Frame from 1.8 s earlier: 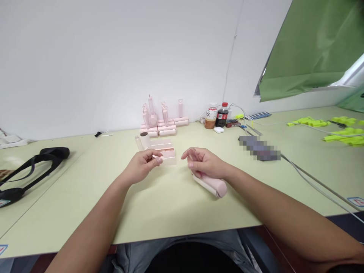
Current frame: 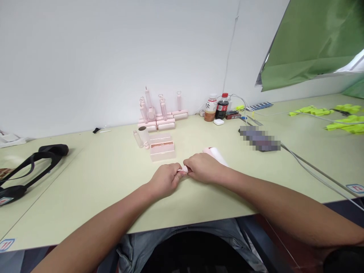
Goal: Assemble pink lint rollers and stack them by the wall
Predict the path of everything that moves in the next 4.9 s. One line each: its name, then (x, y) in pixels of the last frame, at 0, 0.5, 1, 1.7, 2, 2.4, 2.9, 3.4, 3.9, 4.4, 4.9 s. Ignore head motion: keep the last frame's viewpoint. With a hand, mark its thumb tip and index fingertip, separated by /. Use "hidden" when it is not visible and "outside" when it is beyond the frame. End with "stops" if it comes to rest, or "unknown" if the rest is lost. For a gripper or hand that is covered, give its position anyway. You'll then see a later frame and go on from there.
pink lint roller with clear handle: (215, 156) (215, 153) (208, 153) (178, 146) (176, 148) (174, 151) (166, 145) (166, 145) stops
pink heart-loop handle cap: (184, 171) (185, 166) (239, 120) (218, 136) (215, 138) (209, 143) (197, 130) (201, 134) (199, 139) (200, 137) (196, 130)
translucent roller cover: (163, 156) (163, 156) (169, 153) (159, 151) (159, 152) (164, 152) (158, 148) (156, 149) (150, 150) (151, 150) (154, 150)
left hand: (194, 171)/(189, 178) (196, 170)/(190, 170) (176, 156)/(176, 147) (175, 144)/(177, 146) (176, 145)/(178, 145) (181, 148)/(180, 147) (173, 143)/(175, 142) (179, 152)/(178, 141) (179, 154)/(175, 144) (181, 155)/(178, 143) (178, 150)/(179, 143)
right hand: (197, 170)/(201, 172) (198, 166)/(202, 167) (231, 121)/(225, 128) (211, 132)/(208, 136) (209, 134)/(206, 138) (201, 142)/(199, 143) (212, 133)/(205, 127) (214, 136)/(210, 128) (210, 137)/(205, 138) (210, 132)/(208, 139) (211, 134)/(204, 131)

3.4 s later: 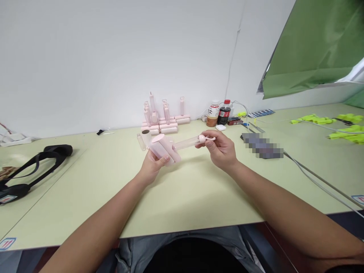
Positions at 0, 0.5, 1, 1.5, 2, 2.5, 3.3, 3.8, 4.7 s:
pink lint roller with clear handle: (169, 149) (164, 149) (165, 150) (166, 149) (169, 152) (169, 150) (181, 144) (184, 146) (192, 125)
pink heart-loop handle cap: (204, 139) (202, 143) (202, 142) (198, 134) (202, 137) (196, 129) (183, 104) (192, 113) (193, 105)
translucent roller cover: (161, 152) (155, 153) (158, 152) (160, 153) (162, 154) (162, 153) (180, 152) (181, 153) (192, 129)
left hand: (182, 155)/(181, 144) (182, 158)/(178, 147) (184, 158)/(181, 147) (181, 154)/(182, 146) (182, 156)/(182, 147) (180, 151)/(182, 145) (189, 154)/(191, 154) (190, 156)/(190, 156) (193, 163)/(193, 162)
right hand: (217, 141)/(213, 133) (212, 141)/(208, 143) (213, 137)/(211, 144) (214, 139)/(207, 135) (219, 136)/(209, 135) (210, 141)/(202, 139) (202, 151)/(204, 136) (201, 154)/(200, 142) (207, 128)/(207, 121)

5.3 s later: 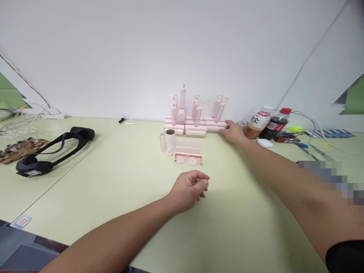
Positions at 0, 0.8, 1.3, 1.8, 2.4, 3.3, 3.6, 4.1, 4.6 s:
white adhesive paper roll: (171, 139) (171, 139) (171, 139) (171, 139) (171, 139) (171, 139) (169, 137) (205, 116) (283, 180)
left hand: (218, 181)/(218, 181) (219, 183)/(219, 183) (219, 183)/(219, 183) (221, 184)/(222, 184) (177, 149)/(179, 143) (176, 151)/(179, 146) (177, 154)/(180, 146) (197, 165)/(200, 159) (209, 183)/(205, 174)
right hand: (230, 130)/(234, 121) (224, 121)/(224, 120) (174, 137)/(173, 131) (170, 137)/(171, 132) (203, 166)/(201, 168) (190, 139)/(188, 127) (178, 139)/(180, 129) (211, 115)/(217, 111) (261, 158)/(260, 151)

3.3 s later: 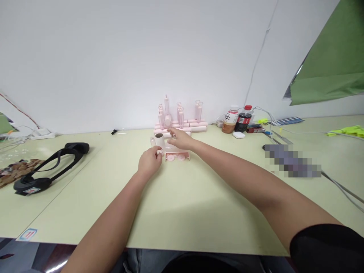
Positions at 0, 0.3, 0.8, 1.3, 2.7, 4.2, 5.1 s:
white adhesive paper roll: (160, 141) (160, 141) (182, 119) (238, 154) (218, 176) (216, 181) (218, 181)
round pink end cap: (181, 158) (181, 158) (181, 158) hidden hidden (200, 166) (203, 165)
left hand: (169, 153)/(171, 149) (170, 156)/(172, 148) (188, 162)/(190, 157) (200, 176)/(197, 170) (202, 176)/(206, 177) (211, 169)/(213, 161) (215, 174)/(216, 158)
right hand: (179, 141)/(177, 131) (169, 142)/(170, 133) (192, 118)/(197, 114) (234, 146)/(235, 142) (215, 167)/(214, 162) (213, 175)/(208, 167) (216, 174)/(210, 165)

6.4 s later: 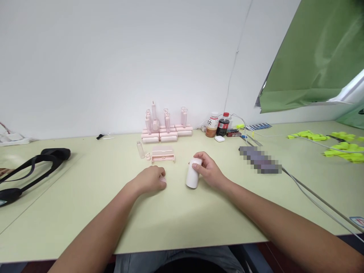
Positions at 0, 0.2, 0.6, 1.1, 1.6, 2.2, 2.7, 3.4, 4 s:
white adhesive paper roll: (193, 174) (193, 172) (189, 170) (188, 163) (187, 163) (185, 165) (188, 162) (191, 158) (191, 162)
pink roller housing frame: (163, 159) (163, 159) (163, 159) (163, 159) (163, 159) (163, 159) (163, 159) (164, 160) (171, 174)
round pink end cap: (163, 179) (162, 179) (166, 171) (173, 165) (172, 164) (171, 165) (175, 163) (179, 157) (179, 165)
left hand: (173, 183)/(173, 183) (172, 183)/(171, 184) (177, 177)/(171, 176) (187, 169)/(183, 158) (189, 170)/(184, 160) (189, 170)/(184, 161) (190, 172)/(182, 152) (173, 162)/(170, 156) (180, 165)/(172, 172)
right hand: (202, 163)/(204, 158) (203, 162)/(207, 158) (204, 159)/(210, 161) (208, 154)/(213, 161) (207, 156)/(211, 162) (204, 160)/(209, 163) (205, 155)/(210, 160) (209, 151)/(214, 156) (208, 152)/(213, 157)

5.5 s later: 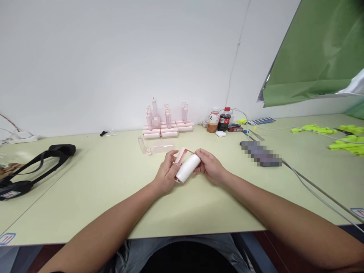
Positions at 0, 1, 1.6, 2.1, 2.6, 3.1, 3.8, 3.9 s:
pink roller housing frame: (181, 158) (182, 164) (180, 167) (181, 170) stops
left hand: (188, 162)/(188, 151) (199, 173)/(195, 159) (199, 172)/(190, 169) (200, 178)/(192, 170) (202, 180)/(193, 173) stops
right hand: (205, 150)/(206, 156) (197, 168)/(193, 159) (196, 172)/(196, 163) (196, 180)/(199, 167) (196, 182)/(199, 169) (195, 181)/(198, 169) (193, 179)/(195, 166) (193, 179)/(193, 164)

